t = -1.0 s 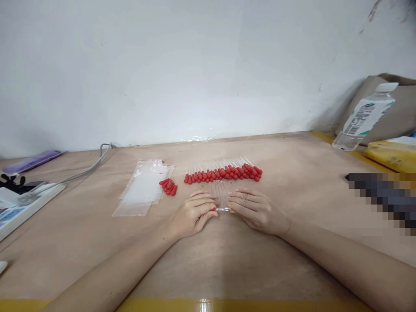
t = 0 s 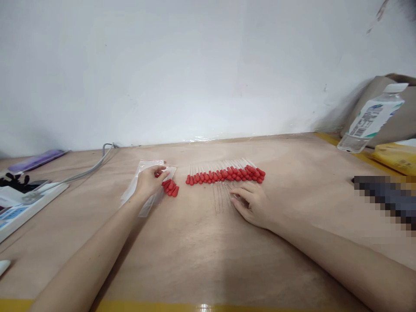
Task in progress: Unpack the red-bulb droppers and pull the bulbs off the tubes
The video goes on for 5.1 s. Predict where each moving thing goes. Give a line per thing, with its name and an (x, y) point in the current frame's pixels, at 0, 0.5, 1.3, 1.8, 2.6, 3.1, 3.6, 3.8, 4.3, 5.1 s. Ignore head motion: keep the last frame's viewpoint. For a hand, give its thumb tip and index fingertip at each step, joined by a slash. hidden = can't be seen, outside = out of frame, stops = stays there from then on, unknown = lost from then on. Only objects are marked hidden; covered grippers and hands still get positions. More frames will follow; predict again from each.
red rubber bulb: (188, 180) (188, 180) (180, 166) (219, 200) (222, 206) (221, 207) (218, 210) (217, 212) (182, 171) (161, 175)
clear glass dropper tube: (189, 170) (189, 170) (180, 153) (235, 201) (232, 205) (231, 207) (230, 209) (231, 210) (238, 186) (235, 198)
left hand: (169, 172)/(166, 169) (178, 175)/(175, 174) (180, 171)/(179, 171) (212, 203)/(216, 200) (223, 209)/(228, 204) (222, 211)/(226, 207) (220, 212)/(225, 208) (220, 213)/(224, 209) (182, 174)/(185, 170) (172, 177)/(167, 176)
right hand: (235, 199)/(231, 195) (228, 214)/(226, 198) (236, 198)/(234, 184) (236, 206)/(230, 191) (231, 209)/(226, 206) (233, 211)/(226, 209) (236, 211)/(230, 208) (238, 212)/(231, 209) (245, 190)/(240, 185) (233, 207)/(233, 194)

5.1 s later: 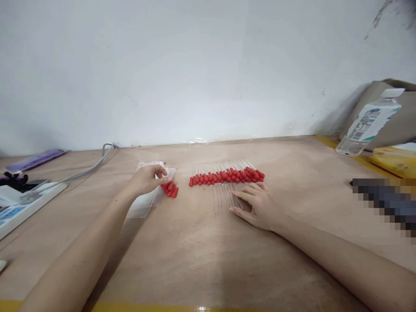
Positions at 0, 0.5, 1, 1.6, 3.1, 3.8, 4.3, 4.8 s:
red rubber bulb: (191, 183) (191, 181) (186, 172) (222, 204) (222, 213) (171, 169) (158, 179) (161, 182)
clear glass dropper tube: (192, 172) (193, 171) (187, 157) (238, 204) (234, 212) (243, 191) (237, 199) (236, 203)
left hand: (172, 178)/(166, 177) (191, 184)/(187, 185) (184, 176)/(184, 177) (215, 210)/(220, 200) (222, 217)/(228, 212) (170, 172)/(175, 168) (168, 178)/(162, 180) (196, 183)/(196, 177)
right hand: (233, 209)/(233, 195) (233, 212)/(230, 191) (239, 198)/(236, 180) (237, 209)/(231, 204) (239, 214)/(230, 211) (250, 193)/(244, 189) (237, 202)/(237, 197) (238, 199)/(235, 192)

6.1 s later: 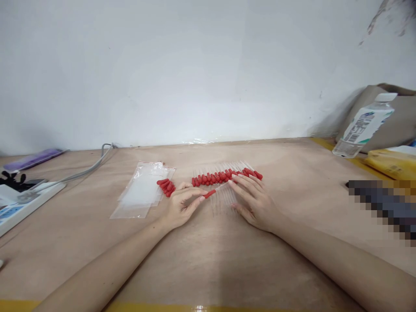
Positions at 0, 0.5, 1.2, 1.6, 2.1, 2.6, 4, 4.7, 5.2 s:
red rubber bulb: (209, 194) (215, 203) (219, 209) (220, 210) (218, 209) (198, 191) hidden hidden hidden
clear glass dropper tube: (223, 185) (231, 203) (229, 208) (231, 209) (231, 209) (239, 193) (239, 201) hidden hidden
red rubber bulb: hidden hidden (194, 183) (194, 183) (194, 183) (194, 183) (194, 183) (184, 182) (214, 206)
clear glass dropper tube: hidden hidden hidden hidden hidden hidden (195, 172) (193, 170) (230, 205)
left hand: (202, 198)/(207, 193) (216, 211)/(221, 192) (221, 211)/(226, 207) (221, 212)/(224, 210) (219, 211)/(224, 210) (196, 193)/(201, 188) (191, 184)/(187, 185) (180, 184)/(179, 183) (206, 202)/(209, 200)
right hand: (234, 204)/(229, 183) (234, 204)/(231, 202) (231, 211)/(224, 208) (232, 212)/(228, 213) (235, 212)/(230, 210) (246, 195)/(241, 192) (243, 194)/(237, 193) (244, 195)/(240, 187) (234, 212)/(227, 201)

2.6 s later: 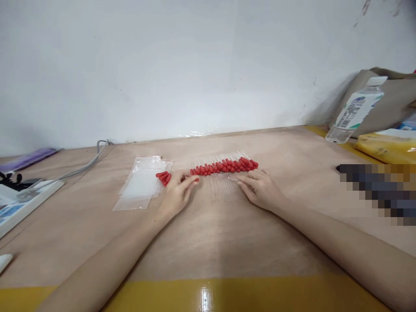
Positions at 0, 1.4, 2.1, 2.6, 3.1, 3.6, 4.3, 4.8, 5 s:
red rubber bulb: (192, 172) (192, 172) (182, 173) (212, 192) (213, 194) (217, 195) (215, 200) (196, 182) (168, 161)
clear glass dropper tube: hidden (193, 164) (190, 161) (227, 192) (228, 195) (228, 195) (227, 200) (234, 179) (234, 176)
left hand: (194, 183)/(199, 178) (189, 175)/(185, 176) (178, 175)/(177, 175) (205, 191)/(207, 189) (215, 198)/(221, 190) (219, 199)/(224, 191) (216, 203)/(221, 200) (198, 186)/(200, 182) (171, 164)/(174, 163)
right hand: (242, 182)/(237, 180) (239, 181)/(234, 181) (240, 182)/(236, 174) (231, 198)/(225, 189) (232, 196)/(227, 194) (227, 198)/(219, 193) (230, 203)/(226, 203) (241, 183)/(239, 182) (246, 181)/(238, 177)

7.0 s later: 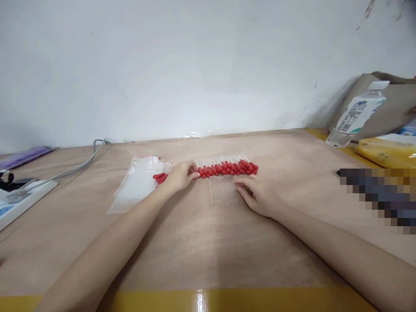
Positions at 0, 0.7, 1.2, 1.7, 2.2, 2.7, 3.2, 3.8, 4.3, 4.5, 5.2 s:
red rubber bulb: (194, 169) (202, 184) (208, 194) (215, 200) (213, 203) (195, 190) (155, 163) (156, 164) hidden hidden hidden
clear glass dropper tube: (198, 160) (221, 175) (224, 195) (224, 199) (223, 202) (239, 179) (238, 185) (237, 190) (237, 190) (237, 190) hidden
red rubber bulb: (192, 174) (192, 174) (192, 174) (192, 174) (192, 174) (192, 174) (192, 174) (192, 174) (191, 173) (190, 171) (211, 197)
clear glass dropper tube: hidden hidden (191, 164) (191, 164) (191, 164) (191, 164) (191, 164) (191, 164) (191, 163) (193, 162) (226, 196)
left hand: (200, 174)/(197, 173) (199, 188)/(199, 185) (209, 198)/(215, 186) (216, 203)/(221, 197) (215, 205)/(219, 203) (197, 192)/(200, 190) (157, 166)/(154, 160) (162, 165)/(158, 164) (198, 177)/(188, 177) (192, 172)/(186, 176) (207, 200)/(209, 195)
right hand: (241, 188)/(234, 186) (238, 188)/(237, 167) (227, 198)/(223, 194) (223, 201)/(218, 196) (226, 205)/(223, 204) (245, 183)/(239, 180) (244, 185)/(239, 184) (233, 195)/(233, 184) (246, 177)/(242, 178) (247, 177)/(243, 177) (230, 198)/(225, 193)

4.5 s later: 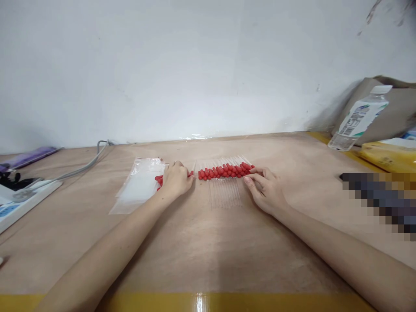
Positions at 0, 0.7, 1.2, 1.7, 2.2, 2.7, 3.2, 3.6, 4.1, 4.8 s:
red rubber bulb: (191, 173) (212, 199) (214, 204) (215, 208) (215, 207) (146, 171) (156, 188) stops
clear glass dropper tube: (194, 164) (227, 199) (225, 203) (226, 207) (228, 207) (244, 182) (240, 191) (241, 193) (241, 193) hidden
glass dropper with red bulb: hidden hidden hidden hidden hidden hidden (203, 171) (203, 171) (199, 168) (221, 198)
left hand: (193, 174)/(187, 178) (208, 202)/(210, 197) (217, 206)/(222, 200) (215, 210)/(220, 207) (215, 209)/(217, 207) (151, 175)/(150, 170) (154, 175)/(150, 177) (193, 178)/(189, 179) (203, 171)/(199, 174) (207, 200)/(209, 196)
right hand: (248, 180)/(245, 180) (231, 200)/(226, 195) (224, 207)/(221, 201) (228, 208)/(226, 210) (235, 208)/(228, 206) (251, 186)/(246, 183) (238, 193)/(240, 191) (245, 184)/(242, 183) (248, 181)/(247, 183) (232, 204)/(226, 194)

